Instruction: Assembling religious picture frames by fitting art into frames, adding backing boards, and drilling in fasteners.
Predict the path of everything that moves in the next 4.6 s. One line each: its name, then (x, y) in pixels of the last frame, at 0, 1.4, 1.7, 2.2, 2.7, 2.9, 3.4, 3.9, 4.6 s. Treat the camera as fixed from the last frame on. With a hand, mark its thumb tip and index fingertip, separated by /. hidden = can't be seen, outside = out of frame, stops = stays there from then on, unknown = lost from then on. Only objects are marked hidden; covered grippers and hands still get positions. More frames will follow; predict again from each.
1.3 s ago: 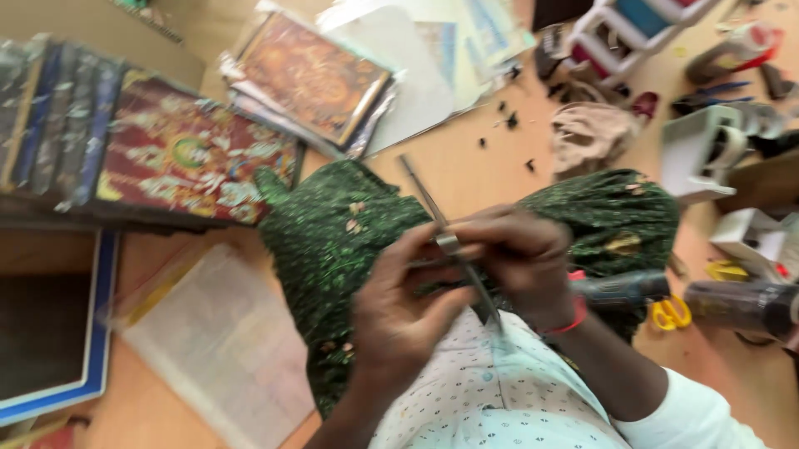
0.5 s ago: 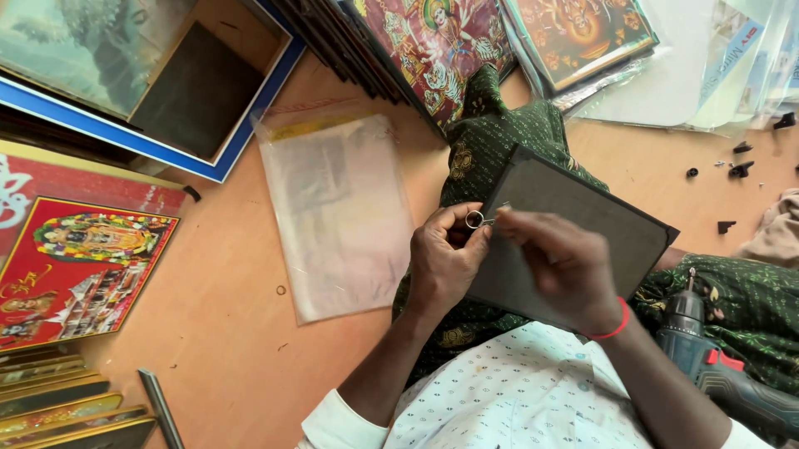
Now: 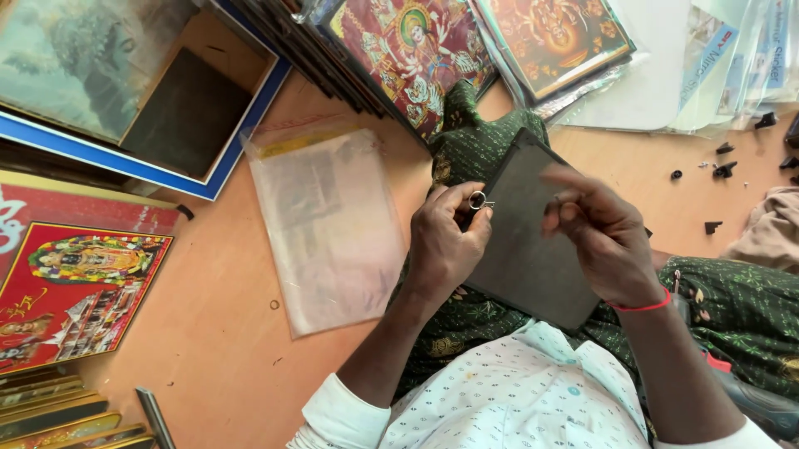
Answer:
black-backed picture frame: (547, 234) (596, 263) (560, 259) (541, 253) (577, 251) (560, 242) (534, 223) (577, 226) (565, 237)
metal ring hanger: (478, 201) hidden (503, 220) (484, 212) hidden hidden hidden hidden (501, 217)
wooden-handled hammer: hidden hidden hidden hidden (749, 289) (567, 236) (662, 239) (474, 145) (647, 154)
left hand: (487, 210)/(481, 185) (514, 221)/(520, 211) (501, 215)/(500, 204) (481, 207)/(484, 195) (494, 206)/(493, 201) (483, 204)/(483, 194) (471, 199)/(468, 194) (486, 206)/(480, 191) (495, 222)/(499, 203)
right hand: (562, 212)/(553, 182) (548, 244)/(572, 205) outside (790, 442)/outside (748, 333)/(766, 305) (625, 296)/(621, 260) (614, 283)/(614, 256) (508, 213)/(524, 204) (647, 185)/(654, 198)

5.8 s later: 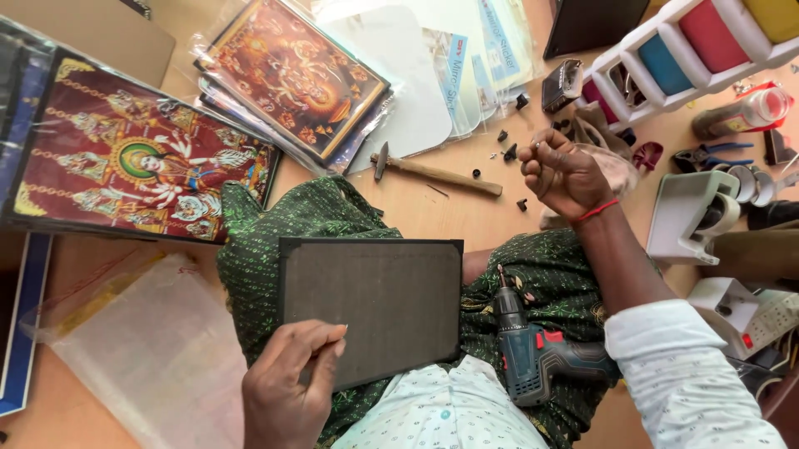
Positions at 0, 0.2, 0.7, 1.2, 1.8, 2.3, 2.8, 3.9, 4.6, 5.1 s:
black-backed picture frame: (372, 308) (358, 296) (358, 296) (358, 296) (358, 296) (350, 311) (351, 312) (377, 319) (360, 330) (357, 331)
metal ring hanger: (341, 334) (356, 337) (313, 356) (298, 361) hidden hidden (285, 350) (295, 350) (289, 370) (289, 369)
cordless drill: (534, 353) (534, 353) (534, 353) (534, 353) (534, 353) (534, 353) (534, 353) (553, 342) (511, 305) (530, 253)
small silver screw: (537, 143) (488, 190) (331, 336) (312, 344) (316, 339) (309, 336) (301, 333) hidden hidden (296, 360)
left hand: (336, 341)/(336, 325) (345, 343)/(342, 333) (312, 358)/(311, 355) (297, 365)/(295, 358) (294, 371)/(286, 367) (285, 356)/(265, 359) (295, 353)/(252, 343) (312, 347)/(291, 321) (299, 366)/(286, 347) (299, 371)/(285, 353)
right hand: (544, 145)/(540, 142) (503, 180)/(504, 177) (353, 337)/(345, 330) (328, 354)/(322, 351) (324, 341)/(325, 333) (300, 338)/(300, 329) (307, 333)/(309, 323) (588, 380)/(564, 313) (506, 354)/(490, 313) unknown

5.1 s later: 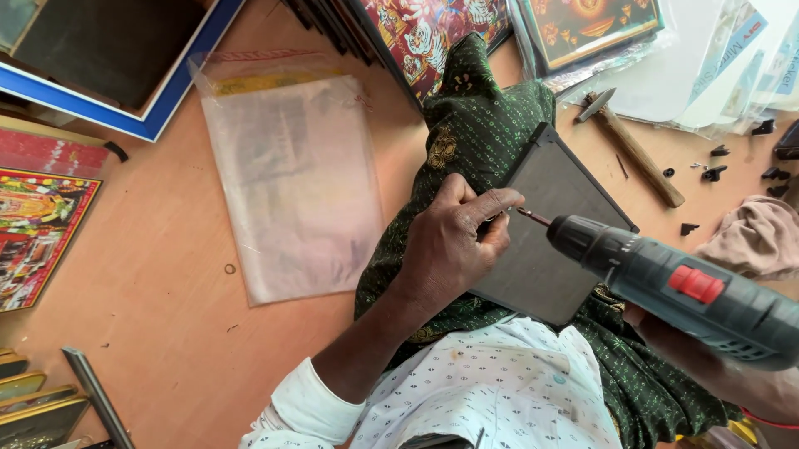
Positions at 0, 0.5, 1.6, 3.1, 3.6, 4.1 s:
black-backed picture frame: (549, 231) (548, 230) (546, 228) (556, 223) (566, 232) (554, 254)
cordless drill: (688, 289) (676, 279) hidden hidden (614, 309) (648, 415)
left hand: (504, 221)/(517, 197) (504, 223)/(515, 196) (496, 221)/(508, 202) (500, 230)/(505, 194) (506, 220)/(512, 185) (498, 224)/(491, 222)

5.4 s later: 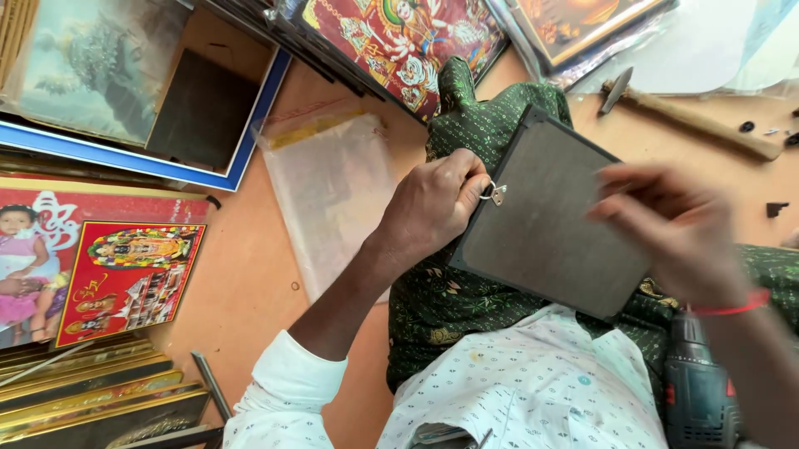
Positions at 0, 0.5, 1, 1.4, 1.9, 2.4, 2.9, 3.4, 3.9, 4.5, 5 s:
black-backed picture frame: (559, 215) (586, 206) (583, 201) (565, 218) (572, 224) (587, 210) (583, 215) (558, 230) (530, 238) (556, 228) (569, 217)
metal ring hanger: (493, 192) (500, 186) (497, 179) (496, 192) (489, 196) (495, 189) (501, 182) (484, 195) (458, 211) (484, 195) (490, 184)
wooden-handled hammer: (693, 121) (693, 121) (693, 121) (706, 110) (593, 243) (525, 213) (793, 89) outside (786, 194) stops
left hand: (486, 180)/(475, 176) (496, 210)/(504, 181) (506, 196)/(506, 188) (504, 208)/(500, 200) (499, 211)/(496, 205) (495, 212)/(498, 194) (497, 205)/(508, 182) (477, 210)/(483, 188) (450, 217)/(454, 203) (477, 210)/(481, 188) (490, 206)/(495, 169)
right hand: (617, 196)/(612, 179) (531, 204)/(526, 192) (612, 152)/(618, 121) (703, 136)/(722, 111) (616, 279)/(611, 239) (522, 233)/(532, 201) (728, 143)/(717, 145) (798, 186)/outside outside outside outside

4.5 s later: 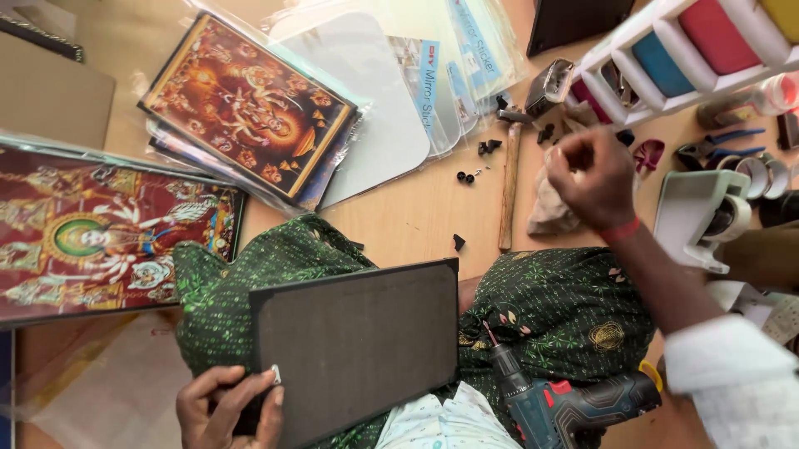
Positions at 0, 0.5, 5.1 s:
metal ring hanger: (273, 375) (259, 383) hidden
beige cloth rag: (556, 200) (556, 200) (709, 169)
right hand: (553, 153)/(568, 149) (510, 233)/(521, 222) (581, 141)/(590, 133)

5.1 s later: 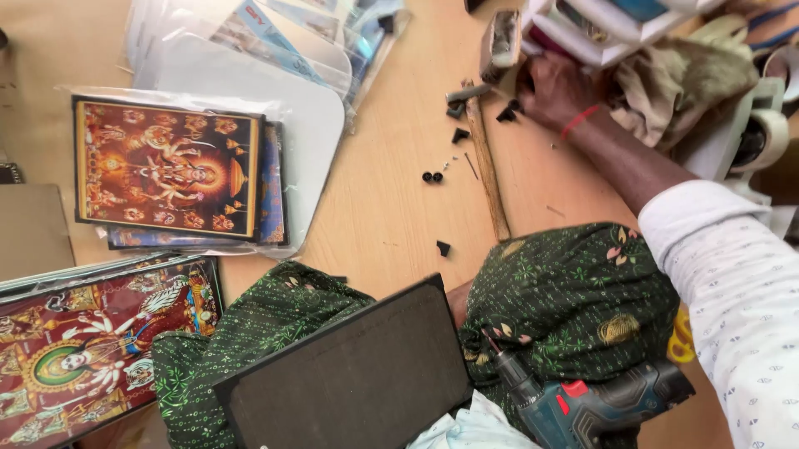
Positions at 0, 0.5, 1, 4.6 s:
black-backed picture frame: hidden hidden (345, 357) (340, 326)
metal ring hanger: hidden hidden (256, 426) (245, 388)
right hand: (524, 89)/(533, 77) (552, 119)/(564, 112) (576, 111)/(580, 100) (769, 205)/(769, 191)

